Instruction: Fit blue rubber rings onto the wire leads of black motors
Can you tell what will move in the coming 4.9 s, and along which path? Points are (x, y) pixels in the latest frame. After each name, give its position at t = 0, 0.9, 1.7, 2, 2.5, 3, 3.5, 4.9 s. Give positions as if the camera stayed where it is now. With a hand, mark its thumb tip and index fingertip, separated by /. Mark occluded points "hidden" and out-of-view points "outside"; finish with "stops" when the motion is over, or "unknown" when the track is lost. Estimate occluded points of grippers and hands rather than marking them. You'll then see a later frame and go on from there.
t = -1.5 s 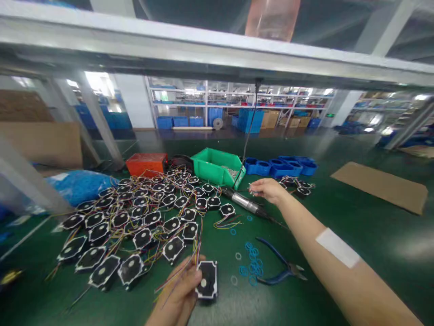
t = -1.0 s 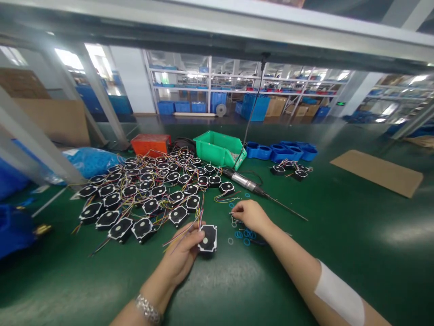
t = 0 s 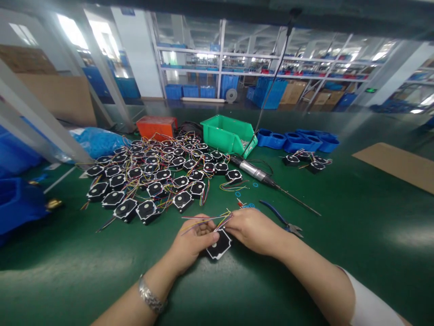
black motor with wire leads: (218, 244) (212, 240) (203, 219) (190, 203) stops
black motor with wire leads: (292, 160) (292, 160) (292, 168) (292, 170) (285, 168) (204, 222) (209, 224) (208, 232)
left hand: (221, 234)/(214, 228) (215, 226)/(212, 223) (232, 260)/(239, 236) (215, 236)/(217, 212) (211, 215)/(212, 210) (211, 218)/(213, 216) (199, 208)/(216, 213) (212, 216)/(214, 224)
right hand: (226, 228)/(224, 231) (227, 219)/(221, 215) (289, 162)/(280, 152) (294, 168)/(287, 163) (279, 175)/(289, 158) (238, 202)/(238, 194) (238, 193)/(240, 194) (235, 197)/(232, 192)

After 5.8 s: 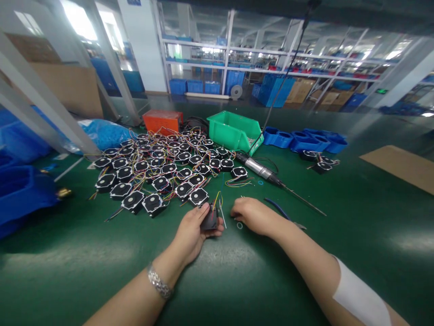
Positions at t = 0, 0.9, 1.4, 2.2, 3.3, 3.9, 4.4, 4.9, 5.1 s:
black motor with wire leads: (210, 218) (208, 212) (211, 216) (213, 212) (213, 212) (220, 215) (224, 222) (222, 227) (221, 228)
left hand: (211, 204)/(215, 211) (213, 217)/(207, 198) (215, 221)/(211, 203) (219, 224)/(208, 200) (217, 227)/(209, 202) (220, 219)/(215, 201) (219, 216)/(219, 209) (220, 218)/(222, 213) (220, 218)/(222, 212)
right hand: (237, 217)/(233, 218) (236, 199)/(237, 197) (238, 202)/(238, 202) (230, 207)/(229, 207) (257, 195)/(254, 194) (248, 200)/(245, 198) (248, 203)/(244, 204) (250, 211)/(249, 211) (240, 207)/(238, 206)

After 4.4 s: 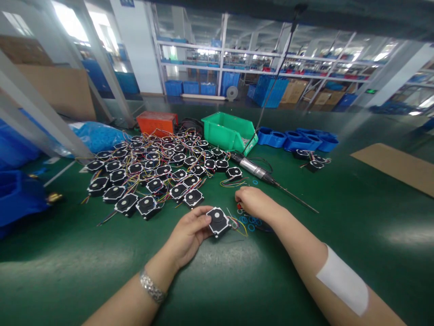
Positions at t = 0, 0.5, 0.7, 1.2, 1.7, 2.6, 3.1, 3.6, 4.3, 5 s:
black motor with wire leads: (218, 222) (216, 227) (215, 228) (216, 227) (216, 228) (211, 223) (212, 224) (212, 225) (210, 222) (203, 229)
left hand: (212, 216)/(213, 209) (214, 218)/(216, 213) (214, 218)/(215, 212) (214, 218)/(215, 212) (215, 218)/(215, 213) (209, 214)/(211, 209) (210, 215)/(211, 209) (210, 216)/(211, 210) (208, 214)/(209, 208) (205, 213)/(200, 216)
right hand: (243, 202)/(239, 203) (245, 210)/(244, 210) (234, 206)/(233, 205) (224, 214)/(225, 213) (224, 215)/(224, 213) (222, 217)/(218, 213) (224, 211)/(226, 208) (221, 209)/(216, 207) (219, 213)/(207, 208) (232, 236)/(228, 238)

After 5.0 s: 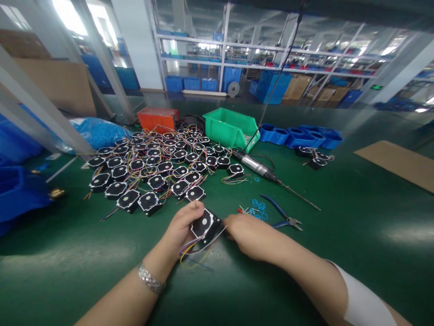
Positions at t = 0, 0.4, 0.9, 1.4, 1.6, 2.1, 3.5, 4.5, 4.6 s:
black motor with wire leads: (205, 225) (212, 237) (212, 238) (222, 213) (238, 185) (218, 181) stops
black motor with wire leads: (318, 162) (318, 162) (318, 162) (318, 162) (318, 162) (318, 162) (221, 222) (225, 219) (225, 220)
left hand: (207, 210)/(203, 212) (220, 225)/(216, 220) (220, 225)/(214, 219) (209, 204)/(209, 206) (207, 201)/(211, 205) (218, 210)/(213, 206) (226, 228)/(223, 212) (219, 213)/(227, 212) (220, 214)/(227, 211)
right hand: (234, 232)/(230, 234) (220, 219)/(218, 214) (215, 213)/(216, 216) (228, 227)/(222, 206) (237, 195)/(240, 182) (266, 164)/(272, 153) (221, 208)/(222, 216) (227, 220)/(229, 221) (224, 219)/(225, 221)

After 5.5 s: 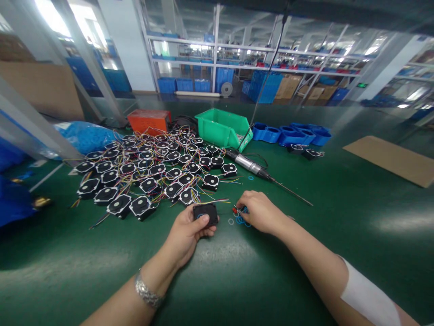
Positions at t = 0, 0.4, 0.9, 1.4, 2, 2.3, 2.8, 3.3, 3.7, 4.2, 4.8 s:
black motor with wire leads: (205, 216) (206, 210) (207, 215) (209, 215) (214, 221) (208, 212) (206, 210) (205, 209) (207, 210) (206, 211) (213, 219)
left hand: (214, 216)/(208, 209) (210, 214)/(208, 203) (217, 227)/(207, 204) (218, 229)/(211, 203) (222, 230)/(216, 209) (215, 226)/(209, 201) (211, 218)/(206, 198) (212, 217)/(206, 198) (214, 220)/(208, 199) (209, 215)/(206, 196) (211, 220)/(210, 207)
right hand: (243, 212)/(237, 209) (244, 209)/(241, 211) (233, 207)/(233, 207) (226, 207)/(226, 203) (219, 211)/(227, 211) (237, 200)/(237, 199) (243, 211)/(244, 214) (219, 219)/(219, 211) (218, 216)/(220, 207) (240, 218)/(239, 215) (238, 218)/(237, 217)

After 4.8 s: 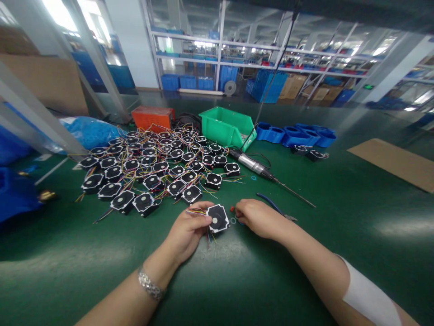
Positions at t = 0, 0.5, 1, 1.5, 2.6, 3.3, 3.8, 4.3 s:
black motor with wire leads: (192, 194) (192, 194) (192, 194) (192, 194) (192, 194) (192, 194) (192, 194) (199, 185)
black motor with wire leads: (217, 218) (215, 222) (216, 226) (214, 220) (225, 243) (204, 220) (198, 209) (194, 202)
left hand: (214, 219)/(214, 205) (214, 216)/(216, 206) (217, 219)/(217, 208) (214, 213)/(213, 205) (228, 233)/(224, 223) (207, 224)/(204, 211) (204, 213)/(211, 195) (201, 205)/(199, 184)
right hand: (241, 218)/(239, 217) (245, 217)/(241, 219) (229, 214)/(228, 214) (240, 198)/(237, 192) (223, 221)/(223, 215) (298, 161)/(303, 158) (293, 150)/(306, 143) unknown

